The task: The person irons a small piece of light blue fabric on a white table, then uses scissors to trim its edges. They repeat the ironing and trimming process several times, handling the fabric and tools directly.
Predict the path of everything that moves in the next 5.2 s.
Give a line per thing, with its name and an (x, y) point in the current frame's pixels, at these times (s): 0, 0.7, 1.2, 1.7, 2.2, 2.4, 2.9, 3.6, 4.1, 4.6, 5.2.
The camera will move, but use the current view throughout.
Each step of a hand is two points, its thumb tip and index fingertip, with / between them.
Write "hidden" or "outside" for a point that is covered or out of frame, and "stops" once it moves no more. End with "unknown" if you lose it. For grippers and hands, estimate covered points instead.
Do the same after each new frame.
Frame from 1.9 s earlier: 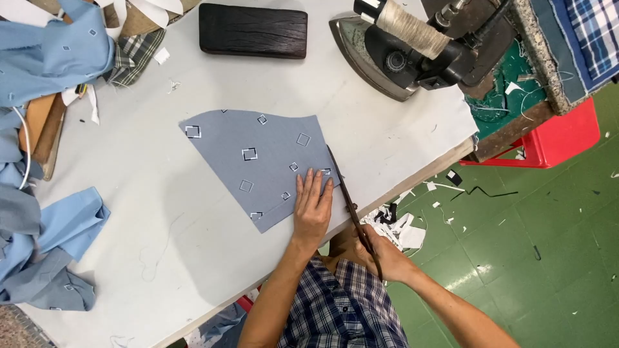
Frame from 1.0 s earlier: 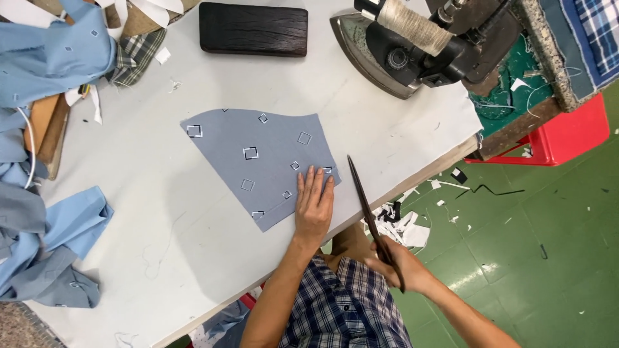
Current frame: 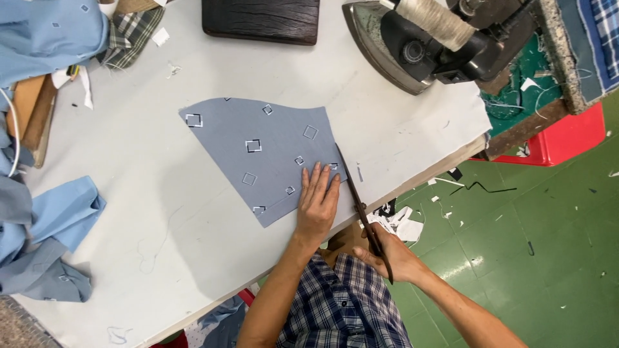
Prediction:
large dark tailor scissors: (363, 213) (359, 212) (364, 224) (365, 149) (245, 55) (242, 61) (250, 51) stops
gray-blue fabric piece with square pattern: (267, 155) (267, 154) (266, 154) (266, 155) (270, 155) (270, 155) (274, 145) (249, 345) (225, 347) outside (197, 303)
left hand: (337, 184)/(339, 175) (337, 184)/(339, 175) (337, 184)/(339, 176) (341, 186)/(337, 179) (332, 182)/(324, 178) (330, 181)/(322, 177) (267, 199)/(273, 199) outside outside outside (242, 326)/(246, 318)
right hand: (354, 252)/(361, 242) (350, 247)/(364, 250) (360, 258)/(367, 257) (357, 196)/(373, 166) (285, 89)/(268, 54) (295, 91)/(279, 67) (313, 218)/(293, 174) (242, 333)/outside outside outside (235, 283)/(226, 279)

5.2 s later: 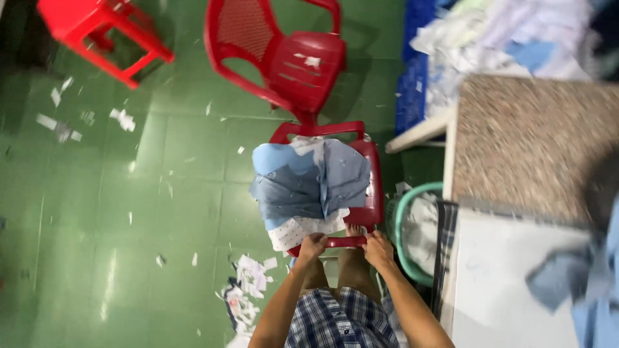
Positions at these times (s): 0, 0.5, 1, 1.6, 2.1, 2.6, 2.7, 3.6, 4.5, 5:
light blue fabric pocket piece: (595, 327) (595, 327) (595, 327) (595, 327) (595, 327) (595, 327) (595, 327) outside outside outside
left hand: (328, 234)/(326, 233) (380, 298)/(381, 294) outside outside outside outside/(575, 346) outside outside outside outside
right hand: (362, 245)/(365, 235) outside outside outside outside outside outside outside outside outside

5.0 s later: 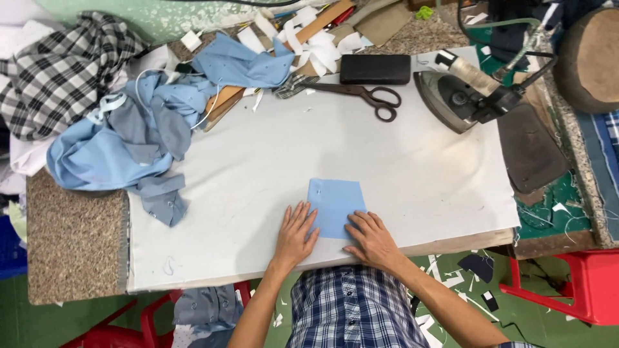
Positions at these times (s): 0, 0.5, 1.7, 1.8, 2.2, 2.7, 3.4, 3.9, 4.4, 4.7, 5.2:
black and steel steam iron: (464, 94) (464, 94) (452, 156) (450, 160) (342, 206) (321, 214) (319, 215) (316, 220) (314, 223) (306, 218) (319, 187)
dark rectangular wooden block: (375, 70) (375, 70) (264, 201) (254, 203) (224, 186) (219, 187) (215, 188) (216, 189) (217, 191) (234, 224) (305, 237)
left hand: (319, 229)/(319, 211) (365, 123)/(367, 104) (277, 210)/(267, 193) (267, 211)/(258, 196) (236, 197)/(232, 180) (232, 195)/(225, 177) (231, 195)/(223, 177) (231, 195)/(223, 179) (234, 199)/(225, 181) (245, 240)/(243, 218) (320, 246)/(311, 231)
right hand: (343, 246)/(345, 226) (455, 128)/(470, 104) (436, 139)/(450, 129) (431, 146)/(445, 133) (325, 190)/(343, 182) (309, 192)/(327, 202) (311, 189)/(329, 197) (308, 194)/(326, 203) (304, 195)/(320, 205) (285, 201)/(307, 202) (295, 195)/(311, 184)

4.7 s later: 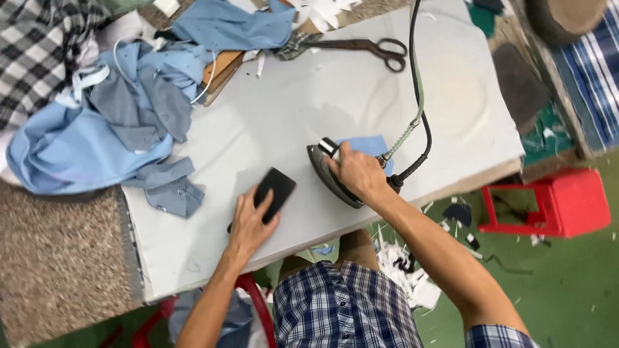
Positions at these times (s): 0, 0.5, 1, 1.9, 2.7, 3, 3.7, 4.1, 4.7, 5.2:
black and steel steam iron: (350, 174) (365, 125) (388, 111) (465, 87) (466, 85) (458, 91) (455, 81) stops
dark rectangular wooden block: (265, 199) (346, 199) (351, 195) (343, 146) (327, 110) (293, 161) (245, 167) stops
left hand: (278, 215)/(273, 192) (362, 204)/(350, 191) (365, 199)/(353, 184) (351, 144)/(346, 134) (338, 112)/(330, 99) (313, 161)/(294, 146) (332, 151)/(319, 139) (355, 151)/(353, 133) (353, 156)/(350, 154) (378, 169)/(374, 154)
right hand: (325, 161)/(344, 159) (333, 154)/(344, 141) (349, 138)/(360, 129) (464, 137)/(462, 112) (432, 118)/(442, 106) (429, 117)/(440, 102) (381, 222)/(365, 192) (433, 113)/(441, 91) (375, 154)/(373, 144) (386, 158)/(377, 156)

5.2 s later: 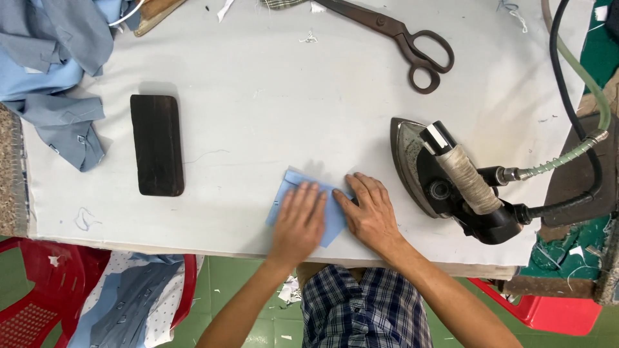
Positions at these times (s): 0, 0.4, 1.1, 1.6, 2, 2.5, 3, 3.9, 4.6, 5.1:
black and steel steam iron: (455, 182) (446, 177) (431, 229) (421, 219) (416, 213) (413, 214) (417, 211) (401, 204) (378, 193) (360, 185)
left hand: (323, 214)/(326, 194) (345, 230)/(338, 194) (346, 226)/(341, 190) (348, 222)/(343, 188) (347, 221)/(343, 187) (334, 215)/(325, 181) (336, 212)/(327, 182) (327, 207)/(316, 175) (321, 203)/(305, 171) (319, 202)/(304, 169)
right hand: (344, 200)/(335, 193) (430, 164)/(460, 134) (407, 242)/(422, 215) (395, 233)/(410, 207) (389, 227)/(403, 201) (390, 225)/(406, 200) (391, 219)/(403, 192) (381, 213)/(395, 186) (360, 204)/(374, 176) (346, 196)/(361, 170)

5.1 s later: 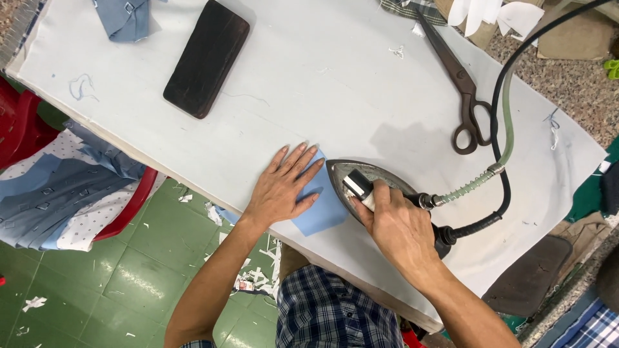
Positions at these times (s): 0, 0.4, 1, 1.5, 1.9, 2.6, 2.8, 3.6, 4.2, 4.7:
black and steel steam iron: (384, 200) (381, 194) (372, 184) (368, 182) (365, 188) (364, 193) (363, 193) (374, 185) (367, 188) (367, 186)
dark rectangular wooden block: (206, 59) (206, 59) (206, 59) (205, 59) (236, 143) (232, 146) (239, 143) (249, 132) stops
left hand: (321, 195)/(325, 159) (318, 186)/(318, 150) (316, 183)/(316, 149) (249, 102)/(212, 68) (263, 155)/(229, 134) (264, 157)/(231, 126) (264, 153)/(240, 123) (292, 25)/(288, 19) (172, 61)/(148, 39) (372, 38)/(378, 15)
right hand: (355, 203)/(377, 187) (352, 197)/(373, 182) (344, 185)/(367, 171) (344, 182)/(363, 159) (381, 217)/(378, 182) (336, 176)/(360, 173) (334, 179)/(356, 175) (341, 192)/(350, 172) (334, 183)/(355, 165) (330, 184)/(357, 178)

